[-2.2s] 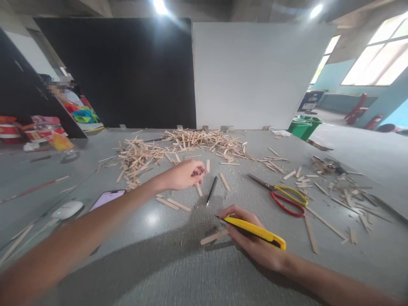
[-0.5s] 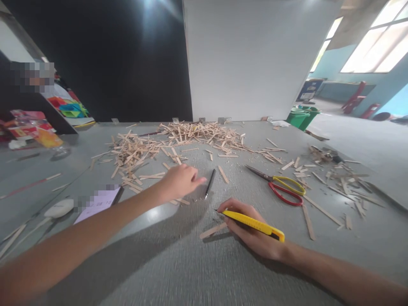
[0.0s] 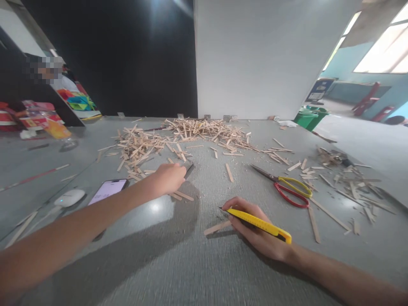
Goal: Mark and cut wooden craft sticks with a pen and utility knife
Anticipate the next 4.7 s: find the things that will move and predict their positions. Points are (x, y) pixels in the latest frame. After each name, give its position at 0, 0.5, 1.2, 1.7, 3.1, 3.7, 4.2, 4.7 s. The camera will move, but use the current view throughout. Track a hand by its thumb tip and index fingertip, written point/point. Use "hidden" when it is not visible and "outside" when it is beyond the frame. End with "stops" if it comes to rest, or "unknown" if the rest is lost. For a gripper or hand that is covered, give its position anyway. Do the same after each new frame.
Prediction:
yellow utility knife: (258, 223) (257, 224) (258, 225) (257, 227) (262, 228) (264, 233) (263, 241) (261, 243)
black pen: (189, 172) (182, 167) stops
wooden craft stick: (217, 227) (217, 228) (218, 229) (217, 231) (218, 233) (224, 264) (225, 268) (223, 270)
wooden craft stick: (229, 173) (229, 173) (233, 173) (193, 172) (192, 204) (194, 215) hidden hidden
short wooden stick piece: (215, 154) (215, 154) (215, 154) (215, 154) (215, 154) (215, 154) (222, 168) (237, 178)
left hand: (186, 184)/(182, 180) (175, 175)/(174, 171) (234, 177)/(234, 171) (189, 178)/(188, 173) (177, 204)/(176, 213) (190, 212)/(182, 220) (225, 171)/(226, 164) (234, 183)/(234, 177)
right hand: (230, 216)/(225, 214) (231, 216)/(225, 214) (230, 217)/(224, 215) (230, 219)/(224, 216) (232, 220)/(226, 217) (232, 240)/(228, 238) (234, 249)/(226, 247) (234, 252)/(223, 249)

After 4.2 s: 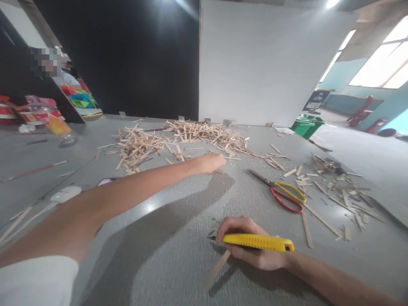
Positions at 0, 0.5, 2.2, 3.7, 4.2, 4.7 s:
yellow utility knife: (256, 242) (254, 244) (253, 248) (256, 277) (258, 279) (258, 268)
wooden craft stick: (219, 268) (217, 270) (217, 270) (230, 305) outside (233, 305)
short wooden stick piece: (220, 171) (235, 181) hidden hidden hidden hidden
left hand: (223, 174)/(224, 167) (231, 186)/(232, 180) (238, 156)/(237, 150) (228, 165)/(228, 158) (197, 236)/(202, 244) (219, 184)/(220, 177)
right hand: (228, 249)/(221, 247) (228, 253)/(218, 249) (233, 258)/(216, 251) (237, 301)/(215, 303) outside (239, 296)/(222, 301)

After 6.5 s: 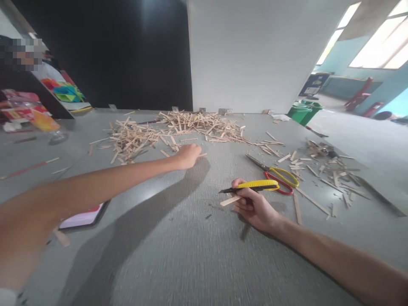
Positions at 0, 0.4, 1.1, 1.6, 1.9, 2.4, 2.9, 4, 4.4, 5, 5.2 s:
yellow utility knife: (255, 186) (259, 181) (270, 171) (253, 189) (251, 197) (249, 197) (248, 197) (247, 199) (247, 198) (254, 192) (254, 193)
wooden craft stick: (230, 201) hidden hidden (224, 221) (221, 225) (221, 226) (220, 226) (220, 229) (220, 228) (222, 191) (223, 189)
left hand: (204, 162)/(203, 155) (231, 196)/(235, 195) (218, 207)/(223, 207) (214, 158)/(215, 151) (212, 145)/(212, 140) (191, 161)/(192, 156) (190, 145)/(191, 140) (205, 146)/(204, 140) unknown
right hand: (235, 192)/(234, 187) (235, 183)/(236, 181) (247, 167)/(252, 165) (228, 200)/(225, 197) (225, 206)/(221, 205) (224, 207)/(219, 207) (225, 209)/(218, 207) (225, 211)/(218, 209) (224, 212)/(218, 209) (229, 183)/(228, 180) (229, 183)/(227, 181)

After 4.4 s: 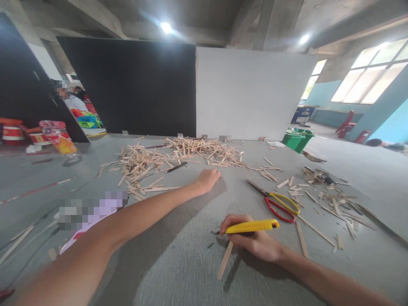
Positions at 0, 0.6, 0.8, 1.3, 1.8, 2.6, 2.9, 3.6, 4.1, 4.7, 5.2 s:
yellow utility knife: (251, 226) (257, 219) (257, 221) (256, 217) (256, 224) (262, 225) (265, 229) (263, 250) (267, 233) (255, 215) (260, 223)
wooden craft stick: (225, 260) (226, 217) (227, 216) (224, 211) (224, 216) (209, 199) (213, 201) (208, 200) (215, 216) (219, 230) (219, 236)
right hand: (228, 241)/(223, 237) (233, 209)/(231, 206) (233, 209)/(231, 207) (233, 204)/(231, 204) (231, 209)/(230, 207) (240, 213)/(229, 207) (243, 217)/(229, 209) (237, 237)/(226, 223) (236, 219)/(233, 219) (225, 212)/(224, 218) (222, 222)/(224, 228)

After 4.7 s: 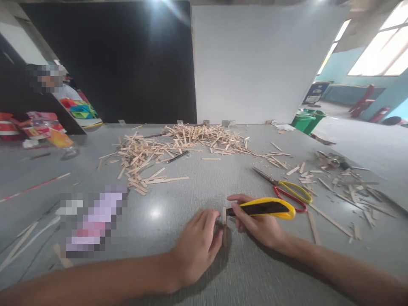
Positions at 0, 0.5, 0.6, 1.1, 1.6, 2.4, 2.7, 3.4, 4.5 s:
yellow utility knife: (265, 207) (270, 216) (268, 215) (268, 215) (268, 214) (267, 216) (269, 217) (273, 224) (271, 220)
wooden craft stick: (224, 223) (225, 227) (225, 228) (225, 236) (225, 238) stops
left hand: (218, 233)/(223, 222) (230, 243)/(230, 214) (231, 244)/(230, 214) (232, 245)/(231, 216) (233, 243)/(235, 215) (234, 241)/(236, 212) unknown
right hand: (231, 204)/(229, 210) (228, 215)/(229, 220) (228, 216)/(228, 221) (228, 218)/(231, 228) (229, 219)/(229, 226) (228, 222)/(229, 230) (228, 225)/(231, 233) (229, 225)/(240, 237) (228, 224)/(238, 234)

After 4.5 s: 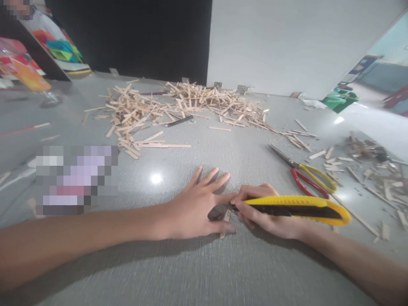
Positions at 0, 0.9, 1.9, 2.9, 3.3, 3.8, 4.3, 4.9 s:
yellow utility knife: (295, 208) (295, 212) (297, 208) (292, 206) (294, 209) (298, 221) (294, 211) (294, 209)
left hand: (239, 235)/(248, 196) (239, 235)/(245, 198) (236, 234)/(243, 197) (241, 237)/(245, 196) (240, 235)/(247, 196) (242, 242)/(247, 198) stops
right hand: (234, 204)/(243, 216) (236, 207)/(248, 219) (236, 210)/(247, 224) (235, 208)/(241, 218) (235, 209)/(240, 216) (234, 212)/(241, 221) (233, 206)/(247, 219) (233, 206)/(242, 218)

